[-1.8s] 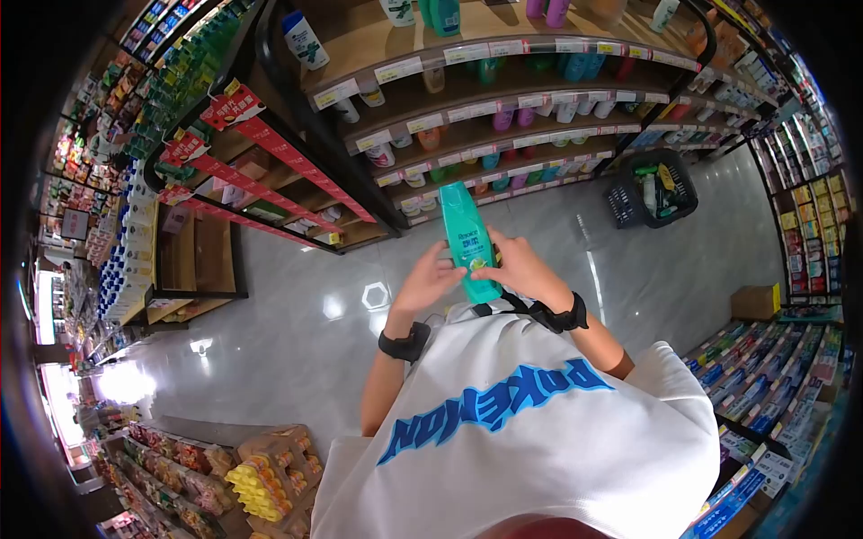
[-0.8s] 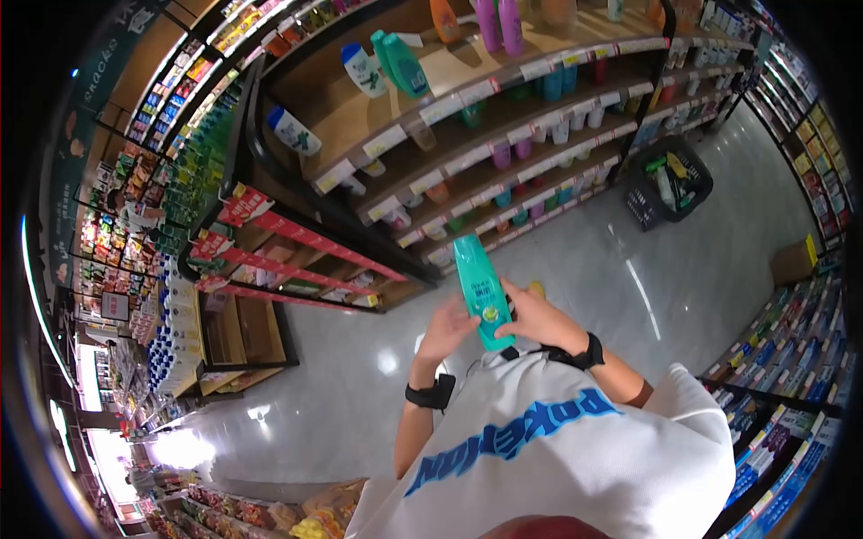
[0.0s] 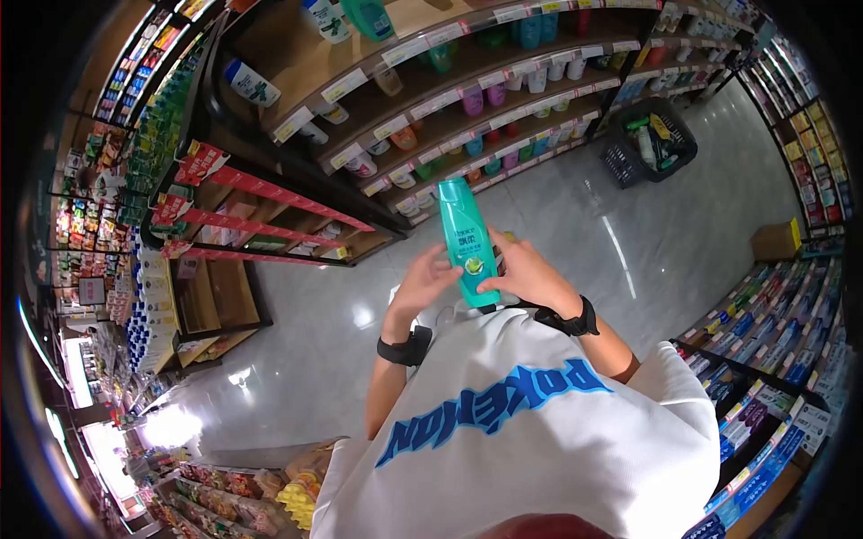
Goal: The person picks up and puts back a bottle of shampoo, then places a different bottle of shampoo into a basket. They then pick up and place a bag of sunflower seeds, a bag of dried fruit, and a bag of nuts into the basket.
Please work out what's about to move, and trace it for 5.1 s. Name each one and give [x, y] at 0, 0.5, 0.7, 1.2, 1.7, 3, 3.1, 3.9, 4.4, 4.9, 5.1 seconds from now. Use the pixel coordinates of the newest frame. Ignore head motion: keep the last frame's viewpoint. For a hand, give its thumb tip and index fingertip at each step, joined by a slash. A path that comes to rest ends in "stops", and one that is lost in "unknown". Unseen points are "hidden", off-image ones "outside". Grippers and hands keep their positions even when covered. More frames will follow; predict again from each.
teal shampoo bottle: [468, 243] [493, 207] [490, 194] [448, 118] hidden [438, 121] stops
left hand: [460, 269]/[458, 247] [494, 219]/[489, 206] [492, 209]/[489, 197] [453, 129]/[447, 122] [433, 140]/[428, 135] [391, 270]/[393, 275] [397, 271]/[400, 274] [462, 240]/[464, 248] [558, 190]/[559, 202] [632, 194]/[624, 207] [658, 191]/[652, 199]
right hand: [483, 290]/[481, 224] [506, 231]/[515, 203] [504, 214]/[511, 187] [469, 133]/[469, 113] [452, 132]/[449, 121] [557, 244]/[551, 240] [564, 257]/[558, 256] [606, 254]/[600, 253] [634, 285]/[630, 288] [638, 316]/[638, 318] [670, 307]/[665, 309]

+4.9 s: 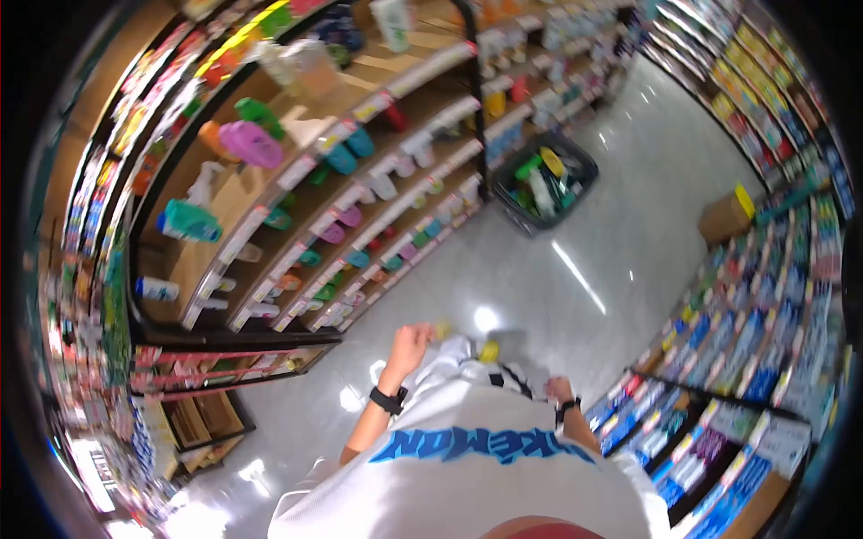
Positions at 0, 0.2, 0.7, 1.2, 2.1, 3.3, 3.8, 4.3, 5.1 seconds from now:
dark blue and green Clear shampoo bottle: hidden hidden hidden hidden [572, 157] [498, 174] [446, 141] [443, 141] [438, 144]
left hand: [429, 325]/[430, 335] [469, 304]/[471, 310] [559, 208]/[560, 212] [535, 209]/[538, 215] [560, 226]/[549, 222] [533, 229]/[525, 233] [591, 270]/[576, 269] [591, 270]/[579, 271] [593, 279]/[580, 275]
right hand: [544, 384]/[544, 386] [567, 374]/[565, 375] [603, 371]/[604, 368] [614, 207]/[616, 204] [569, 127]/[571, 138] [493, 174]/[492, 169] [439, 143]/[438, 125] [438, 144]/[438, 120] [437, 140]/[440, 129]

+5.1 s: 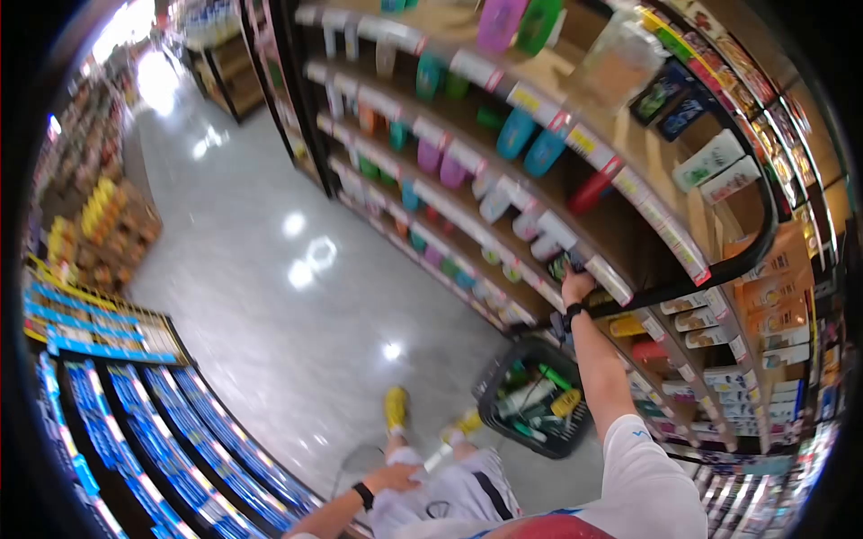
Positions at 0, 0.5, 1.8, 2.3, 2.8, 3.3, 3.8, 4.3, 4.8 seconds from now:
bright green shampoo bottle: [554, 377] [554, 377] [554, 377] [554, 377] [554, 377] [554, 377] [555, 375] [583, 454] [443, 518]
left hand: [419, 486]/[423, 468] [388, 505]/[385, 487] [446, 513]/[446, 509] [476, 510]/[480, 504] [524, 425]/[524, 424] [521, 418]/[518, 419] [511, 443]/[516, 434] [530, 487]/[528, 471] outside/[432, 523]
right hand: [568, 263]/[584, 264] [567, 279]/[581, 283] [512, 525]/[512, 526] [557, 526]/[551, 526] [577, 475]/[575, 475] [576, 399]/[577, 393] [565, 382]/[565, 372] [587, 469]/[591, 445] [461, 532]/[452, 507]

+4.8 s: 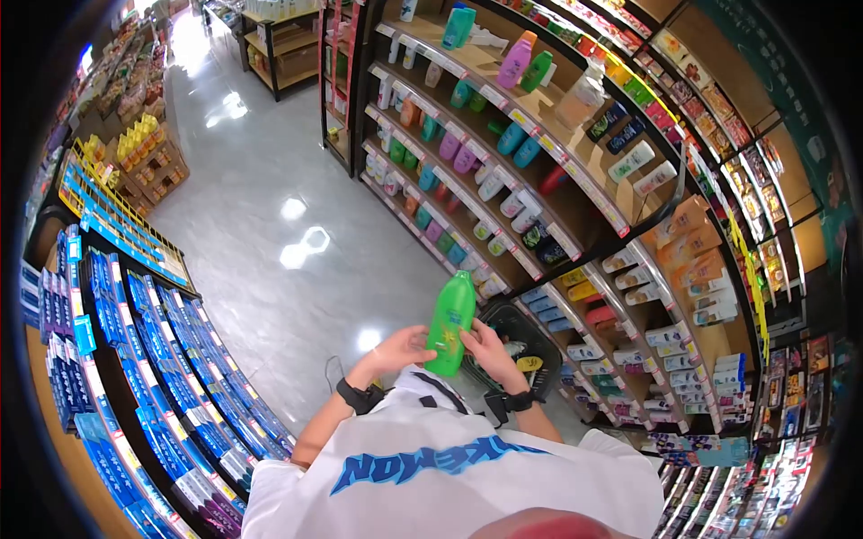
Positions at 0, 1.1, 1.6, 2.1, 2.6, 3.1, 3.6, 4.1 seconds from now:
bright green shampoo bottle: [450, 323] [365, 158] [382, 151] [399, 154] [399, 157] hidden hidden hidden
left hand: [435, 354]/[440, 336] [351, 169]/[357, 165] [378, 153]/[380, 151] [395, 154]/[395, 150] [369, 169]/[373, 161] [317, 149]/[325, 152] [387, 163]/[393, 171] [425, 223]/[430, 230]
right hand: [462, 333]/[455, 322] [368, 165]/[370, 155] [386, 155]/[387, 148] [403, 168]/[406, 166] [396, 171]/[399, 172] [410, 273]/[409, 277] [317, 313]/[311, 314] [344, 376]/[340, 373]

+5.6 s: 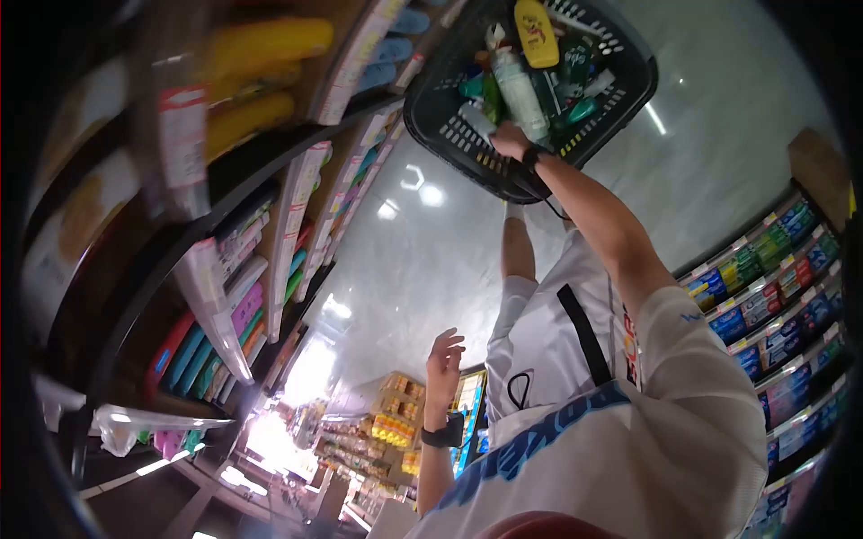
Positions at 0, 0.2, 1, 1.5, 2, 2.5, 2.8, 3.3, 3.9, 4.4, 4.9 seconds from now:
white Head & Shoulders pump bottle: [480, 123] [497, 171] outside outside outside outside outside outside outside [377, 530] [322, 486]
left hand: [456, 349]/[455, 331] [430, 367]/[430, 340] outside outside outside outside outside outside outside [371, 527]/[371, 516] [320, 489]/[321, 475]
right hand: [489, 138]/[497, 135] [546, 190]/[535, 163] outside outside outside outside outside outside outside outside [337, 494]/[314, 490]

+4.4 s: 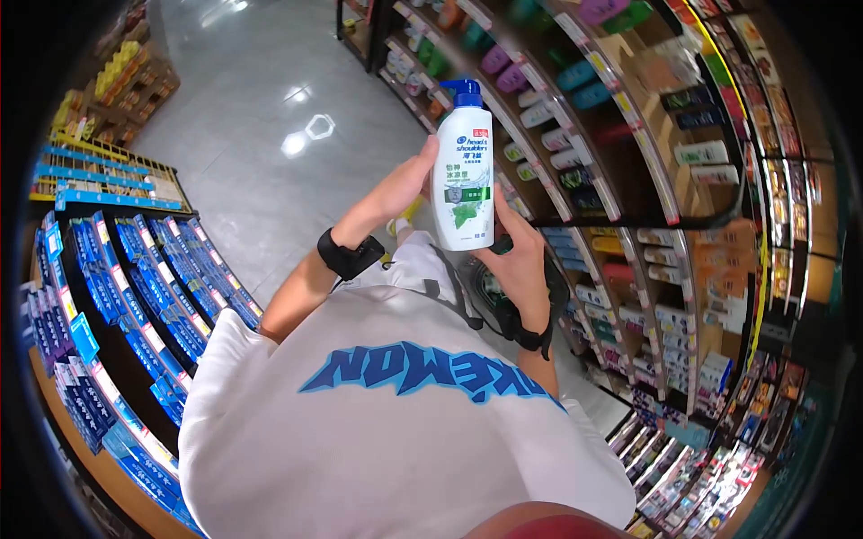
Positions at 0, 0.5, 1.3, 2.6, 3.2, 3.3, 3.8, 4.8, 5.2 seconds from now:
white Head & Shoulders pump bottle: [464, 172] [412, 31] outside hidden hidden hidden hidden hidden hidden
left hand: [430, 134]/[462, 164] [390, 9]/[411, 38] outside [428, 6]/[431, 7] outside/[393, 2] outside outside unknown
right hand: [473, 245]/[496, 183] [429, 73]/[437, 31] outside [434, 1]/[435, 5] [411, 51]/[406, 55] [409, 89]/[403, 92] [362, 26]/[361, 33] outside outside

